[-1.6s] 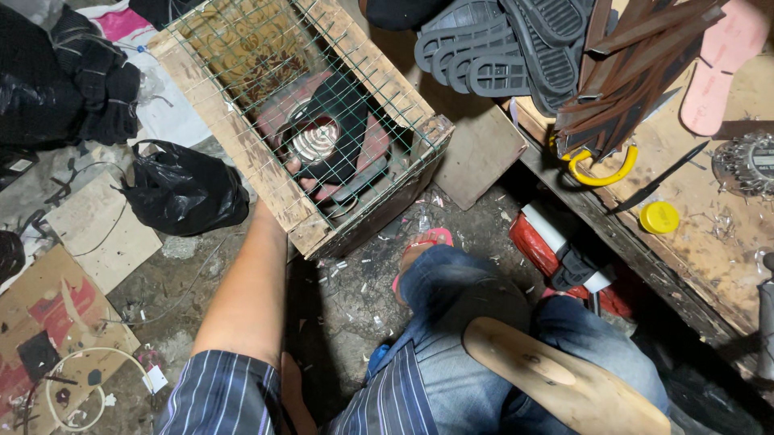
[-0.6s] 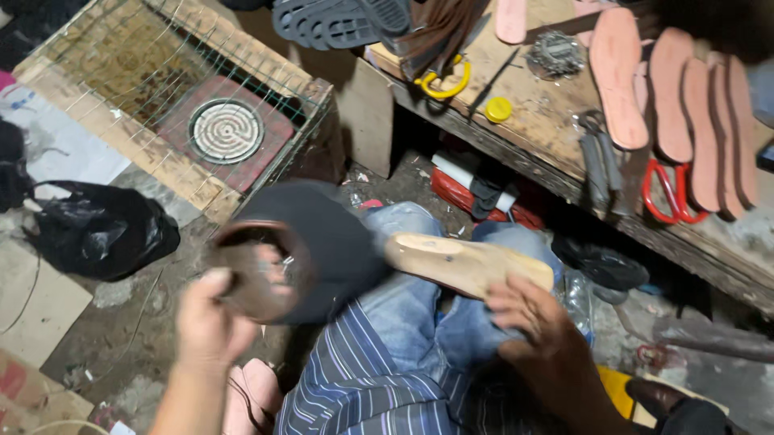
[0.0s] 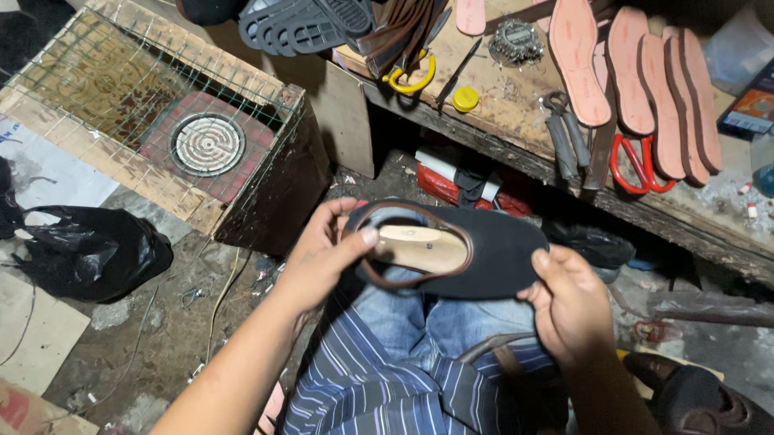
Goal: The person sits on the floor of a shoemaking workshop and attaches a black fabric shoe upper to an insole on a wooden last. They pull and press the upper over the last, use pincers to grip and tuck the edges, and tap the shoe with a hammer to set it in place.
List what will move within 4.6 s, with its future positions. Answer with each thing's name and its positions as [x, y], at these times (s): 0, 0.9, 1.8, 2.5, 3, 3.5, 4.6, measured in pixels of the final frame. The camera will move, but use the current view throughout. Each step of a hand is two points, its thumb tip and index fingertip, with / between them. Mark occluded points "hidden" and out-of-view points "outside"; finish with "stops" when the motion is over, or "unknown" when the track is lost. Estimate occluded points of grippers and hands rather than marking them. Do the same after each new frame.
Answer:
black fabric shoe upper: [466, 251] [473, 258] [484, 263] [481, 268] [481, 274] [463, 268] [384, 247]
wooden last with pink insole: [435, 250] [444, 249] [462, 258] [459, 261] [462, 327] [446, 323] [369, 236]
left hand: [370, 237]/[358, 202] [367, 224]/[374, 226] [388, 238]/[383, 230] [385, 248]/[381, 235] [476, 283]/[477, 237] [476, 229]/[466, 217] [336, 183]/[350, 186]
right hand: [543, 259]/[538, 251] [540, 258]/[540, 258] [553, 265]/[556, 264] [556, 263]/[555, 264] [512, 204]/[512, 198] [477, 184]/[472, 175] [430, 302]/[434, 297]

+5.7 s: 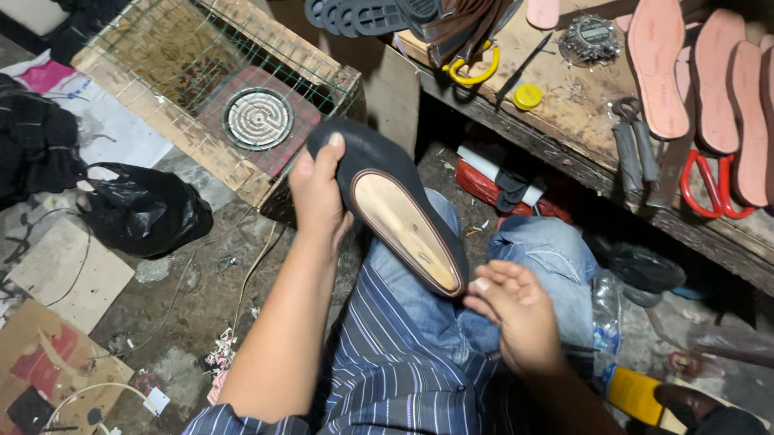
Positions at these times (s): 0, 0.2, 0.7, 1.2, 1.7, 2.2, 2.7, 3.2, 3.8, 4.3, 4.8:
black fabric shoe upper: [385, 193] [387, 168] [479, 220] [516, 285] [515, 300] [528, 299] [471, 205] [450, 198] [484, 255] [484, 290] [500, 253]
wooden last with pink insole: [393, 215] [405, 204] [459, 237] [493, 288] [496, 303] [509, 299] [454, 207] [435, 201] [465, 231] [479, 271] [468, 230]
grey-handled pincers: [633, 143] [633, 143] [633, 143] [633, 143] [633, 143] [633, 143] [632, 142] [744, 107] [564, 345] [577, 391] [554, 306]
left hand: [339, 142]/[345, 137] [380, 154]/[359, 150] [501, 293]/[488, 241] [519, 272]/[537, 236] [518, 291]/[523, 266] [535, 293]/[553, 254] [464, 188]/[473, 154] [445, 174]/[451, 139] [513, 287]/[538, 249] [533, 362]/[570, 332] [528, 296]/[553, 251]
right hand: [484, 281]/[485, 266] [486, 273]/[490, 238] [512, 269]/[560, 206] [538, 265]/[574, 211] [554, 255]/[539, 247] [569, 242]/[567, 241] [601, 193]/[639, 168] [755, 175]/[738, 160] [552, 378]/[527, 325] [558, 432]/[566, 384] [537, 329]/[563, 322]

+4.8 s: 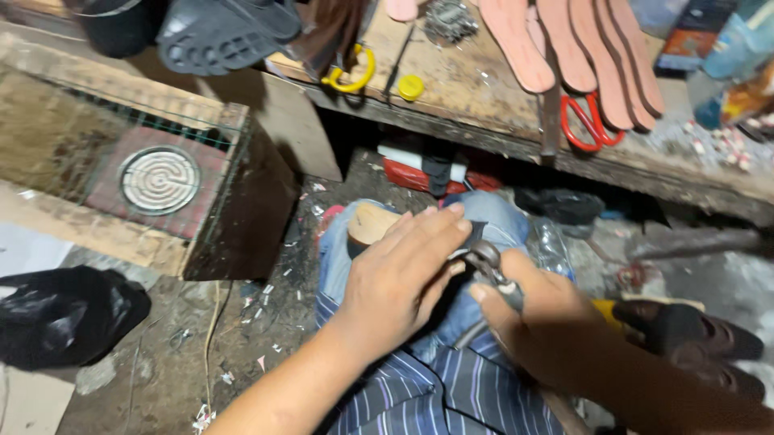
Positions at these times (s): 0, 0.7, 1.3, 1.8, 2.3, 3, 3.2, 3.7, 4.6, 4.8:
black fabric shoe upper: [417, 242] [344, 156] [329, 221] [342, 199] [394, 179] [434, 291] [437, 289] [431, 286] [447, 222] [464, 234]
wooden last with pink insole: [381, 230] [357, 211] [350, 238] [346, 217] [390, 201] [424, 276] [423, 276] [420, 274] [401, 227] [396, 232]
grey-handled pincers: [490, 272] [366, 152] [368, 261] [384, 331] [401, 337] [401, 337] [401, 337] [401, 337] [497, 273] [519, 257]
wooden-handled hammer: [532, 381] [532, 381] [532, 381] [532, 381] [521, 359] [628, 300] [580, 284] [513, 370] [527, 365] [527, 365]
left hand: [456, 274]/[461, 225] [331, 138]/[334, 120] [325, 221]/[319, 201] [319, 199]/[307, 173] [392, 218]/[383, 170] [461, 254]/[465, 254] [461, 255]/[463, 255] [438, 263]/[448, 243] [457, 238]/[458, 195] [460, 258]/[472, 213]
right hand: [479, 299]/[502, 284] [364, 179]/[383, 162] [375, 284]/[388, 258] [394, 349]/[391, 313] [546, 397]/[553, 374] [555, 320]/[557, 319] [559, 317]/[564, 313] [525, 406]/[524, 387] [489, 296]/[477, 281] [522, 277]/[523, 253]

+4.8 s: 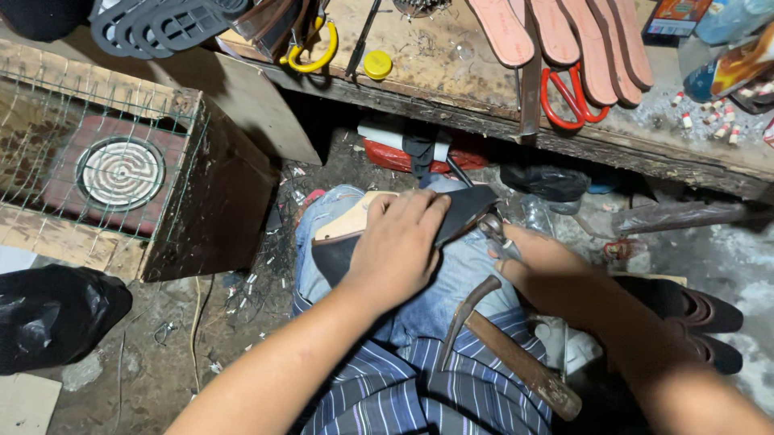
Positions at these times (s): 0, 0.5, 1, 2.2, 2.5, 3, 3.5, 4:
black fabric shoe upper: [435, 220] [437, 225] [420, 202] [424, 203] [422, 201] [424, 195] [424, 193] [405, 163]
wooden last with pink insole: [363, 220] [362, 222] [359, 213] [424, 222] [411, 226] [424, 213] [431, 208] [406, 179]
grey-handled pincers: [499, 238] [492, 236] [478, 199] [443, 225] [438, 223] [458, 226] [443, 227] [487, 310]
left hand: [432, 246]/[443, 197] [436, 245]/[442, 196] [437, 217]/[435, 183] [425, 229]/[428, 184] [422, 204]/[428, 180] [423, 209]/[425, 181] [419, 229]/[418, 187] [382, 178]/[368, 138]
right hand: [499, 261]/[502, 235] [490, 260]/[503, 247] [486, 228]/[487, 214] [460, 248]/[462, 240] [452, 249]/[460, 237] [466, 249]/[469, 226] [447, 248]/[456, 233] [479, 327]/[481, 295]

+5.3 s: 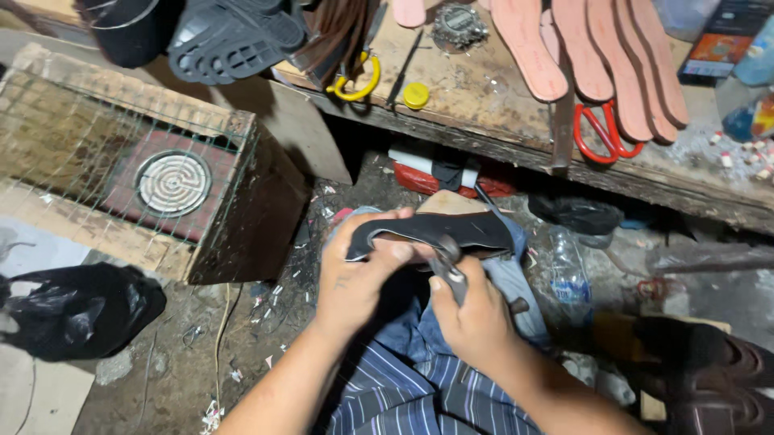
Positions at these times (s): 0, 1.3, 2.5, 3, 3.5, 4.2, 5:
black fabric shoe upper: [429, 233] [408, 251] [405, 230] [411, 222] [405, 225] [324, 250] [355, 289]
wooden last with pink insole: [438, 224] [398, 231] [407, 236] [417, 235] [408, 237] [323, 232] [347, 243]
grey-handled pincers: [450, 268] [424, 307] [401, 283] [396, 301] [402, 279] [408, 307] [429, 339]
left hand: [403, 253]/[398, 226] [366, 300]/[372, 264] [356, 266]/[362, 232] [375, 253]/[373, 230] [363, 283]/[363, 238] [345, 268]/[335, 223] [377, 318]/[382, 268]
right hand: [439, 285]/[450, 261] [431, 338]/[425, 278] [408, 315]/[417, 290] [408, 322]/[407, 300] [407, 306]/[410, 282] [415, 340]/[384, 292] [455, 370]/[427, 343]

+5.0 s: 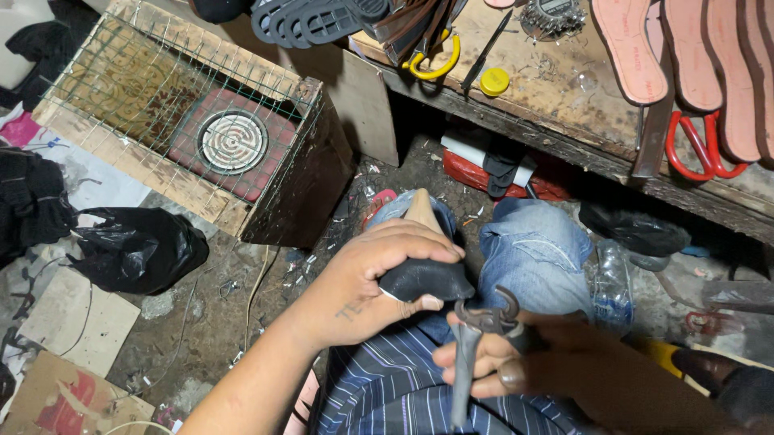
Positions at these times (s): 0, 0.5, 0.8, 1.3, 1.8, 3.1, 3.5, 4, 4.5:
black fabric shoe upper: [423, 278] [434, 235] [403, 223] [381, 228] [369, 168] [408, 182] [477, 204] [425, 185] [419, 198]
wooden last with pink insole: [421, 230] [416, 208] [397, 233] [378, 242] [379, 186] [410, 203] [401, 205] [419, 206] [423, 215]
grey-handled pincers: [481, 338] [481, 265] [445, 239] [422, 289] [416, 223] [474, 243] [520, 233] [468, 206] [447, 227]
left hand: [442, 310]/[454, 261] [454, 252]/[444, 202] [397, 234]/[405, 190] [367, 245]/[384, 202] [380, 186]/[363, 149] [416, 201]/[409, 151] [471, 245]/[484, 184] [434, 208]/[437, 152] [408, 203]/[422, 173]
right hand: [507, 375]/[477, 341] [458, 278]/[466, 263] [431, 259]/[432, 239] [431, 296]/[399, 274] [399, 239]/[401, 209] [473, 277]/[460, 223] [528, 273]/[529, 196] [467, 221]/[479, 192] [460, 278]/[471, 220]

